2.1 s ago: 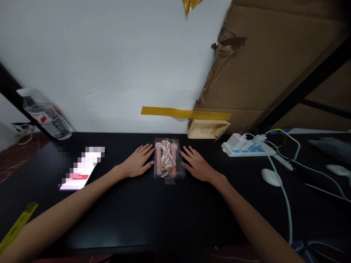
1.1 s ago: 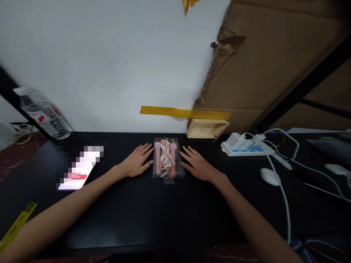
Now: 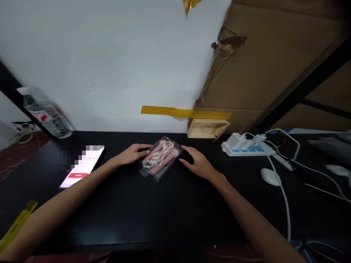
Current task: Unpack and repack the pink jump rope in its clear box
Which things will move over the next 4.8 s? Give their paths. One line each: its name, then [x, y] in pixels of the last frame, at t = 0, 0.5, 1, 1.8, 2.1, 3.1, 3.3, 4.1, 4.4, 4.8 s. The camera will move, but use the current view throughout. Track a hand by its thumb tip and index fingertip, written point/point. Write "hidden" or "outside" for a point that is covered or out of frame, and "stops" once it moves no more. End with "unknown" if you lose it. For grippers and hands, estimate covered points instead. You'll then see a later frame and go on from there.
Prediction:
pink beaded jump rope: [161, 157] [156, 153] [158, 155] [159, 156] [159, 156] [164, 160] [165, 161] [170, 157] [170, 157] [180, 155]
clear plastic box: [161, 159] [152, 154] [153, 156] [154, 156] [154, 156] [159, 159] [157, 159] [155, 157] stops
left hand: [149, 151]/[154, 147] [158, 166]/[155, 145] [160, 168]/[158, 145] [160, 170]/[157, 147] [160, 170]/[157, 146] [163, 175]/[161, 150] [162, 174]/[161, 150] [158, 170]/[158, 146] unknown
right hand: [181, 160]/[179, 146] [178, 164]/[172, 151] [172, 172]/[170, 152] [173, 172]/[173, 154] [179, 163]/[176, 149] [175, 160]/[173, 160] [180, 159]/[178, 159] [181, 166]/[176, 149] [177, 168]/[172, 151] [187, 165]/[181, 149]

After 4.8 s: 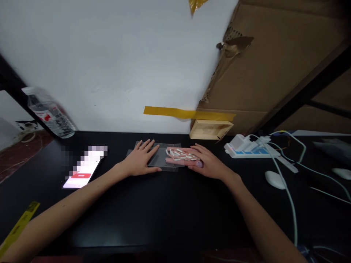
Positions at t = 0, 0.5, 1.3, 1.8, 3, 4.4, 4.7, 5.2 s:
pink beaded jump rope: [183, 156] [186, 154] [184, 160] [167, 160] [167, 160] [167, 160] [167, 160] [171, 161]
clear plastic box: [157, 157] [157, 153] [161, 140] [168, 136] stops
left hand: [160, 171]/[160, 146] [152, 164]/[154, 145] [147, 146]/[151, 143] [162, 164]/[164, 149] [161, 169]/[162, 152] [161, 169]/[162, 152] [161, 169]/[161, 153] [169, 172]/[167, 152]
right hand: [190, 166]/[184, 151] [190, 163]/[186, 149] [190, 171]/[184, 154] [167, 168]/[168, 151] [176, 174]/[174, 148] stops

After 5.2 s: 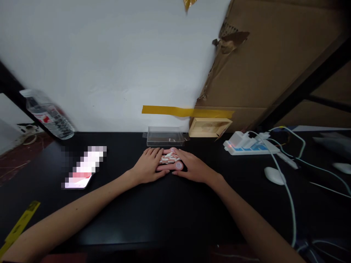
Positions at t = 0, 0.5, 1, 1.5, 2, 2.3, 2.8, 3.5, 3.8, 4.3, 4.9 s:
pink beaded jump rope: [169, 159] [168, 159] [169, 155] [166, 155] [162, 159] [165, 159] [162, 158] [164, 159] stops
left hand: [168, 170]/[166, 151] [166, 170]/[166, 152] [161, 163]/[163, 148] [173, 163]/[174, 160] [166, 154]/[175, 161] [170, 157]/[174, 165] [167, 157]/[175, 164] [168, 164]/[177, 168] stops
right hand: [174, 173]/[171, 148] [176, 174]/[173, 151] [175, 168]/[172, 148] [188, 145]/[173, 137] [167, 129]/[150, 139] [170, 129]/[155, 138] [169, 133]/[150, 142] [165, 134]/[150, 140] [168, 134]/[150, 141] [175, 125]/[155, 139] [174, 126]/[152, 141]

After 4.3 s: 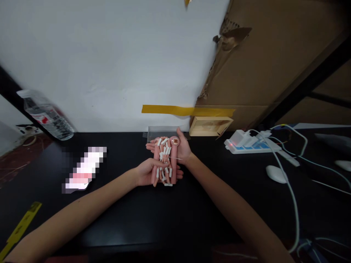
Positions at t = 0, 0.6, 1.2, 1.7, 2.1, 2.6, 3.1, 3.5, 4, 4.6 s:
pink beaded jump rope: [165, 160] [166, 161] [166, 161] [166, 163] [164, 161] [164, 143] [167, 156] [168, 160] stops
left hand: [168, 165]/[179, 169] [168, 165]/[179, 168] [167, 166]/[181, 168] [168, 167]/[182, 171] [163, 159]/[177, 166] [159, 155]/[160, 150] [167, 168]/[166, 153] [166, 166]/[167, 152] [167, 170]/[167, 152] [162, 161]/[163, 149]
right hand: [176, 124]/[156, 138] [175, 126]/[152, 140] [175, 126]/[155, 140] [174, 127]/[152, 141] [176, 126]/[152, 137] [186, 142]/[179, 134] [176, 161]/[172, 145] [174, 173]/[169, 151] [173, 177]/[170, 150] [175, 169]/[172, 150]

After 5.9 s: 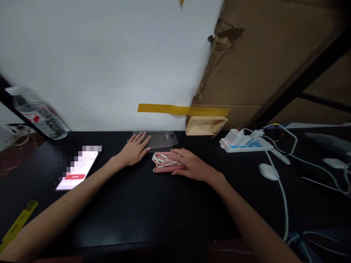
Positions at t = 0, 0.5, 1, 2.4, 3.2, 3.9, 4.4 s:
pink beaded jump rope: [168, 162] [173, 160] [176, 156] [171, 154] [164, 155] [161, 156] [160, 155]
clear plastic box: [154, 141] [145, 143] [144, 146] [155, 154] stops
left hand: [149, 148]/[151, 138] [145, 144]/[143, 133] [141, 147]/[145, 137] [155, 158]/[157, 143] stops
right hand: [173, 173]/[165, 156] [177, 171]/[171, 148] [182, 167]/[177, 147] [189, 163]/[185, 143] [174, 165]/[172, 147] [182, 151]/[181, 149] [178, 155]/[172, 148]

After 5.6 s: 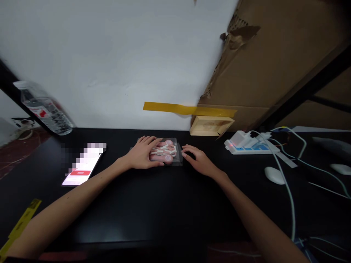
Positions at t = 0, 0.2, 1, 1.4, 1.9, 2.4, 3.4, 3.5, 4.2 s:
pink beaded jump rope: [163, 152] [162, 152] [162, 151] [162, 151] [163, 156] [169, 156] stops
clear plastic box: [158, 152] [157, 152] [157, 151] [157, 151] [163, 157] [171, 156] stops
left hand: [163, 165]/[164, 140] [163, 165]/[163, 141] [163, 164]/[162, 143] [163, 162]/[161, 145] [155, 153]/[158, 148] [156, 156]/[158, 144] [157, 161]/[159, 146] stops
right hand: [182, 154]/[179, 153] [180, 158]/[176, 149] [173, 166]/[175, 148] [174, 164]/[175, 147] [179, 159]/[179, 146] [183, 157]/[180, 145] [185, 160]/[181, 146] stops

